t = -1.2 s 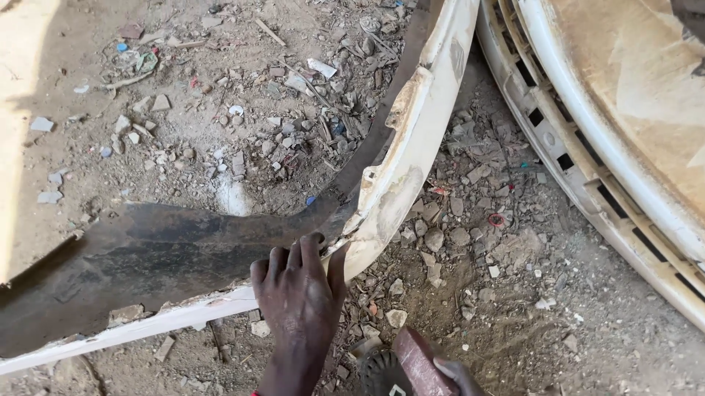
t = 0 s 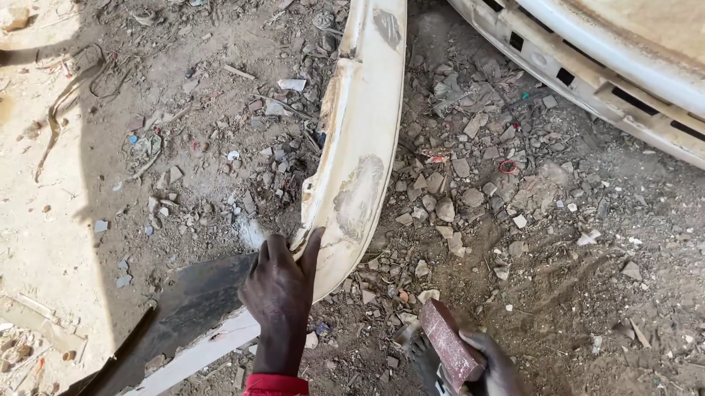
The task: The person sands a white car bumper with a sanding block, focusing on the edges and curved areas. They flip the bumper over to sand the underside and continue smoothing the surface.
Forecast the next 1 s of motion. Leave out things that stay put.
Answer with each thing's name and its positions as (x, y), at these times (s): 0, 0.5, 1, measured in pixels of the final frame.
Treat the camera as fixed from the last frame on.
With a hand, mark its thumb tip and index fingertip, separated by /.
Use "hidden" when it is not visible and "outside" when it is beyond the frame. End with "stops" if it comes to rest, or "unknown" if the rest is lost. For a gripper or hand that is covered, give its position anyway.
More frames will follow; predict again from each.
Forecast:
left hand: (322, 235)/(291, 251) (317, 241)/(288, 255) (316, 257)/(303, 253)
right hand: (469, 332)/(452, 315) (469, 333)/(448, 334) (469, 339)/(453, 323)

